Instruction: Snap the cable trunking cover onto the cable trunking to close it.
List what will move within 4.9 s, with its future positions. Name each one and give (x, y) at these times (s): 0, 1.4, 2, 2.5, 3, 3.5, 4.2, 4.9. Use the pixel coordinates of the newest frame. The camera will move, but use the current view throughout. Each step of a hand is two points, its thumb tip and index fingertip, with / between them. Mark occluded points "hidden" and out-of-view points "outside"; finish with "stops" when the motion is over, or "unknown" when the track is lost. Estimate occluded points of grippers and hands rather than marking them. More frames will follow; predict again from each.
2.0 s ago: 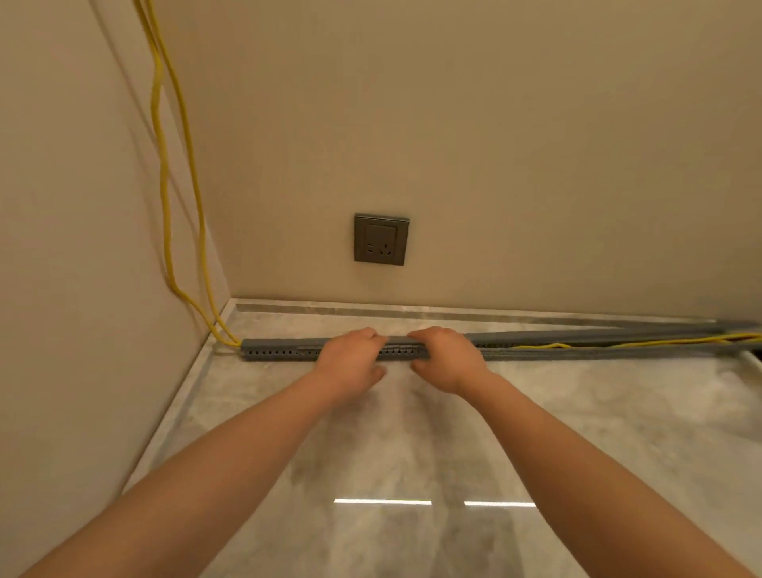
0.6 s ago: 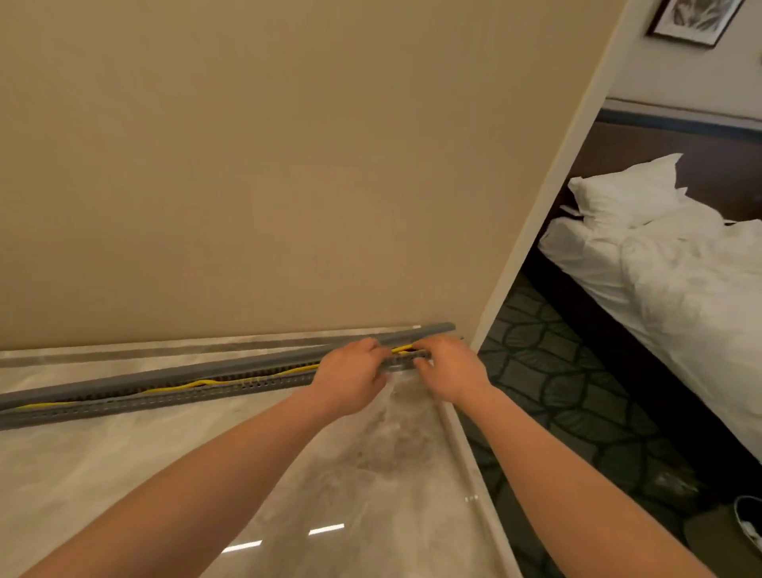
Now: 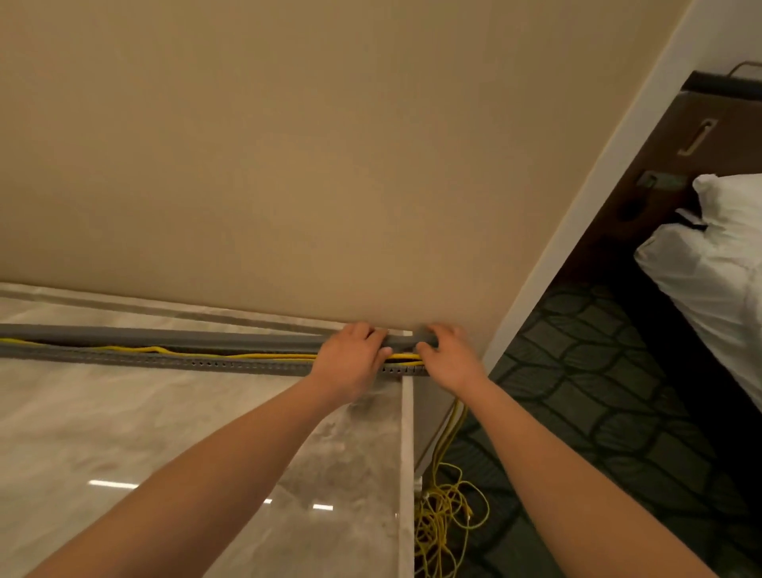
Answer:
grey trunking cover strip: (214, 341) (210, 358) (211, 357) (210, 355) (205, 357) (218, 357) (229, 355) (236, 359)
grey slotted cable trunking base: (214, 365) (208, 376) (209, 376) (208, 375) (203, 376) (217, 377) (228, 375) (235, 377)
left hand: (389, 345)/(384, 328) (395, 373)/(386, 363) (394, 374)/(384, 359) (396, 376)/(387, 362) (398, 378)/(390, 361) (415, 379)/(411, 359) (420, 383)/(404, 361) (421, 379)/(404, 362)
right hand: (418, 343)/(427, 327) (430, 379)/(434, 367) (430, 374)/(429, 373) (431, 375)/(424, 373) (432, 380)/(428, 375) (432, 379)/(426, 369) (433, 387)/(428, 357) (436, 386)/(443, 355)

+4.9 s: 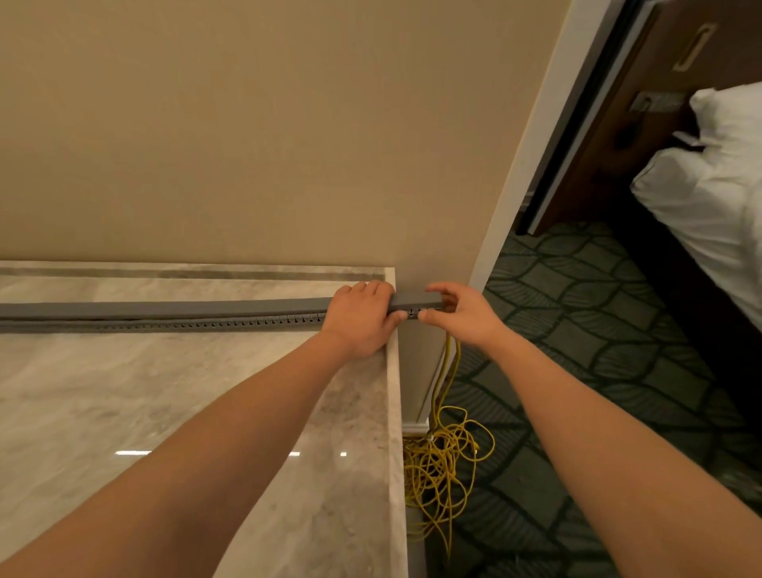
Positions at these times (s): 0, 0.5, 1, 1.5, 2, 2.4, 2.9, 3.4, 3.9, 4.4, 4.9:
grey trunking cover strip: (220, 309) (215, 309) (207, 310) (211, 311) (206, 313) (210, 311) (210, 312) (217, 311) (229, 312) (219, 327) (193, 328)
grey slotted cable trunking base: (220, 324) (215, 324) (207, 325) (211, 325) (207, 328) (210, 326) (210, 326) (217, 327) (229, 327) (219, 341) (194, 342)
left hand: (404, 310)/(387, 296) (404, 314)/(395, 298) (402, 310)/(401, 297) (399, 309)/(396, 293) (406, 315)/(397, 300) (406, 313)/(393, 302) (406, 317)/(399, 308) (405, 316)/(397, 299) (412, 318)/(402, 293) (408, 318)/(395, 298) (364, 327)/(349, 311)
right hand: (419, 314)/(425, 286) (428, 302)/(423, 289) (430, 294)/(425, 293) (429, 301)/(425, 299) (428, 313)/(429, 299) (428, 312)/(427, 306) (413, 276)/(422, 312) (409, 280)/(413, 310) (409, 289)/(405, 313) (406, 282)/(412, 309) (384, 287)/(402, 308)

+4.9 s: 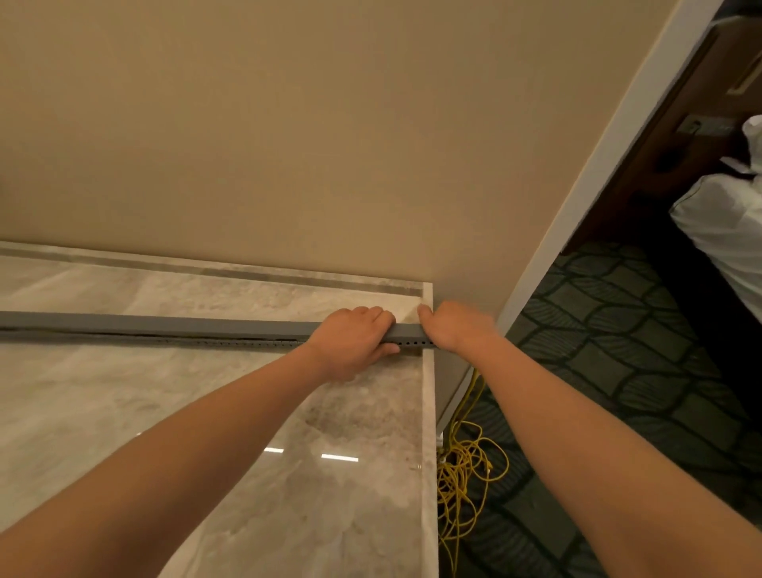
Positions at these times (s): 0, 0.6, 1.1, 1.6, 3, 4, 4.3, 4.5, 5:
grey trunking cover strip: (232, 329) (181, 331) (160, 331) (118, 323) (141, 245) (125, 252) (119, 249) (122, 248) (116, 245)
grey slotted cable trunking base: (232, 343) (183, 345) (159, 345) (116, 338) (140, 260) (125, 266) (119, 264) (121, 262) (116, 259)
left hand: (399, 342)/(384, 324) (379, 350)/(378, 310) (144, 347)/(154, 311) (20, 331)/(40, 307) (58, 257)/(52, 240) (38, 269)/(55, 248) (67, 277)/(79, 245) (89, 277)/(95, 241) (82, 274)/(87, 240)
right hand: (421, 303)/(435, 325) (421, 298)/(437, 319) (216, 347)/(217, 308) (195, 343)/(191, 337) (216, 276)/(215, 253) (182, 295)/(196, 262) (186, 306)/(213, 260) (192, 306)/(232, 254) (189, 300)/(229, 250)

